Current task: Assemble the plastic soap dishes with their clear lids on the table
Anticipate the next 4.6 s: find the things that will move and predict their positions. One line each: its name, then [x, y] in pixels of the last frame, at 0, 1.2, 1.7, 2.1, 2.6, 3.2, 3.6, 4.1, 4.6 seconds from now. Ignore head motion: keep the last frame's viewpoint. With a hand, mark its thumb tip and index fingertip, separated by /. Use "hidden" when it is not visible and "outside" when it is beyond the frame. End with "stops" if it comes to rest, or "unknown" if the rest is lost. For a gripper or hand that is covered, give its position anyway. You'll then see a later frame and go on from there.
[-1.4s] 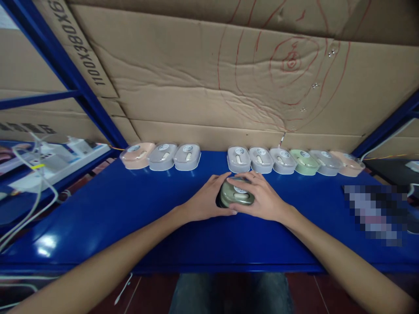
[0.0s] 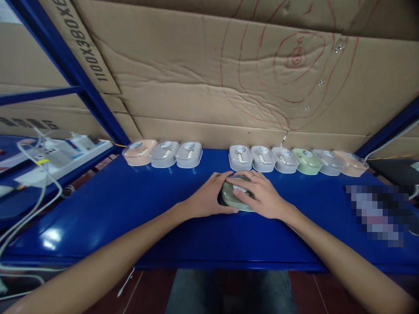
green soap dish with clear lid: [237, 194] [228, 184] [221, 172] [218, 162] [219, 157] stops
gray slotted soap dish tray: [189, 154] [189, 154] [189, 154] [189, 154] [189, 154] [189, 154] [192, 157] [196, 171] [225, 187]
clear lid with round sticker: [189, 151] [189, 151] [189, 151] [189, 151] [189, 151] [189, 151] [192, 153] [197, 166] [226, 182]
left hand: [238, 213]/[236, 173] [213, 179]/[225, 171] [222, 184]/[226, 169] [213, 174]/[220, 165] [217, 178]/[221, 157] [210, 167]/[203, 147] [205, 167]/[198, 151] [208, 175]/[204, 168] [228, 202]/[233, 193]
right hand: [230, 199]/[224, 180] [235, 201]/[234, 167] [230, 202]/[236, 166] [230, 201]/[231, 170] [230, 203]/[230, 174] [230, 203]/[229, 176] [230, 202]/[230, 176] [230, 202]/[229, 176] [229, 208]/[231, 170]

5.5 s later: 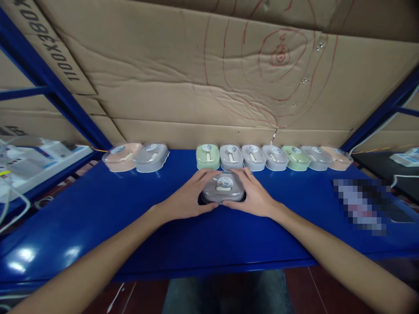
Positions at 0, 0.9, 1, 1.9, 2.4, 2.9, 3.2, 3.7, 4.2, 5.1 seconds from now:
gray slotted soap dish tray: [223, 188] [221, 193] [219, 193] [203, 194] [222, 195] [222, 193] [229, 175] [227, 178] [221, 189] [222, 192]
clear lid with round sticker: [223, 184] [235, 178] [241, 174] [244, 182] [264, 179] stops
cream soap dish base: [223, 191] [222, 194] [219, 195] [204, 196] [222, 197] [224, 206] [222, 195] stops
left hand: [218, 203]/[225, 174] [220, 212]/[219, 168] [215, 214]/[219, 176] [194, 214]/[204, 188] [218, 217]/[224, 178] [217, 215]/[219, 171] [218, 213]/[216, 167] [220, 212]/[216, 166] [219, 214]/[215, 166] [218, 219]/[219, 175]
right hand: [224, 204]/[227, 170] [234, 186]/[232, 168] [238, 184]/[236, 164] [243, 196]/[239, 171] [226, 213]/[220, 180] [226, 203]/[221, 181] [237, 185]/[232, 168] [235, 189]/[230, 171] [228, 206]/[221, 186] [228, 211]/[220, 190]

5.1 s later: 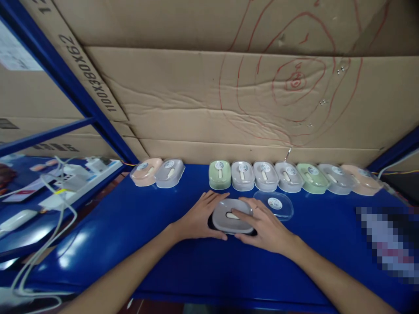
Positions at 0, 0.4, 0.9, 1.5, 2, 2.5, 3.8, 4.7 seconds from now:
gray slotted soap dish tray: [233, 216] [235, 214] [240, 211] [239, 212] [237, 207] [237, 211] stops
clear lid with round sticker: [274, 206] [274, 206] [269, 204] [269, 207] [272, 206] [235, 213] [233, 209] [233, 210]
cream soap dish base: [233, 218] [235, 215] [239, 214] [238, 214] [237, 210] [236, 213] [233, 213] [233, 215]
left hand: [229, 243]/[231, 194] [230, 237]/[233, 197] [232, 233]/[234, 197] [231, 234]/[233, 197] [233, 231]/[232, 193] [230, 232]/[230, 191] stops
right hand: [238, 234]/[231, 212] [247, 218]/[243, 198] [262, 205]/[262, 202] [262, 213]/[261, 200] [273, 216]/[265, 197] [238, 225]/[230, 201] [233, 227]/[226, 205] [232, 228]/[223, 208]

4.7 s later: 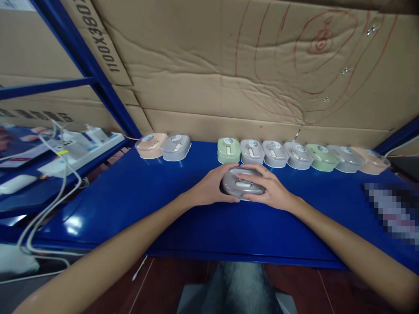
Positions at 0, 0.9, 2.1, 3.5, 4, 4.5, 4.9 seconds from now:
gray slotted soap dish tray: [243, 184] [243, 182] [203, 157] [205, 148] stops
clear lid with round sticker: [244, 180] [244, 179] [203, 153] [206, 144] stops
cream soap dish base: [243, 187] [243, 185] [203, 160] [206, 150] stops
gray slotted soap dish tray: [176, 147] [176, 147] [176, 147] [180, 150] [182, 179] [237, 185] [237, 183]
clear lid with round sticker: [176, 143] [176, 143] [176, 143] [180, 146] [185, 171] [238, 181] [238, 179]
cream soap dish base: [177, 149] [177, 149] [177, 149] hidden hidden [236, 187] [237, 185]
left hand: [241, 203]/[240, 165] [238, 199]/[246, 175] [211, 160]/[196, 153] [188, 152]/[175, 138] [196, 170]/[185, 156] [241, 199]/[249, 180] [237, 200]/[242, 161]
right hand: [243, 197]/[235, 176] [243, 198]/[243, 161] [242, 193]/[240, 167] [242, 193]/[238, 171] [241, 193]/[238, 171] [241, 206]/[242, 162] [243, 199]/[243, 166]

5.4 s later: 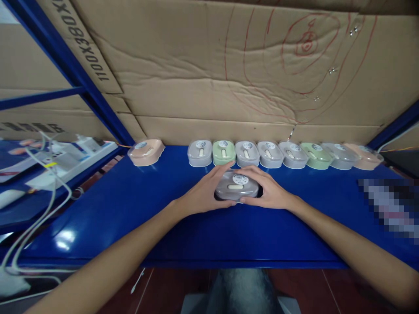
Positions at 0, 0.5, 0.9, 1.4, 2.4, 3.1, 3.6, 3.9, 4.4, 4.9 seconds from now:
gray slotted soap dish tray: [236, 188] [238, 191] [237, 190] [236, 189] [238, 187] [235, 176] [221, 158] [218, 156] [234, 178] [237, 184]
clear lid with round sticker: [238, 183] [241, 180] [249, 172] [283, 175] [278, 180] [278, 179] [278, 179] [278, 180] [278, 180] [281, 177]
left hand: [237, 206]/[236, 162] [238, 209]/[233, 156] [237, 209]/[231, 155] [234, 210]/[236, 166] [235, 205]/[238, 187] [233, 190]/[235, 180] [212, 159]/[219, 155] [210, 156]/[220, 154] [233, 195]/[230, 163] [236, 202]/[234, 168]
right hand: [240, 203]/[233, 172] [244, 190]/[238, 168] [253, 178]/[247, 164] [287, 182]/[282, 164] [278, 191]/[275, 170] [278, 190]/[275, 169] [278, 190]/[275, 169] [278, 190]/[275, 170] [278, 190]/[275, 170] [281, 183]/[278, 166]

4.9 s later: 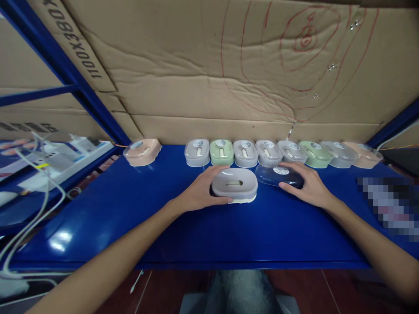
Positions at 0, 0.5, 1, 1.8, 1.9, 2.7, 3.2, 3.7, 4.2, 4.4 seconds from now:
clear lid with round sticker: [279, 176] [278, 176] [278, 176] [277, 176] [279, 175] [238, 181] stops
left hand: [234, 202]/[232, 167] [234, 206]/[232, 170] [235, 205]/[250, 182] [236, 201]/[249, 191] [236, 201]/[247, 185] [231, 209]/[224, 157] [231, 208]/[230, 163] [235, 209]/[238, 168] [233, 207]/[237, 168] [230, 207]/[238, 175]
right hand: [280, 183]/[277, 165] [278, 182]/[276, 165] [278, 183]/[276, 166] [278, 182]/[276, 165] [279, 180]/[277, 164] [245, 195]/[236, 168] [243, 200]/[234, 173] [243, 202]/[234, 174] [243, 204]/[235, 173] [243, 204]/[240, 165]

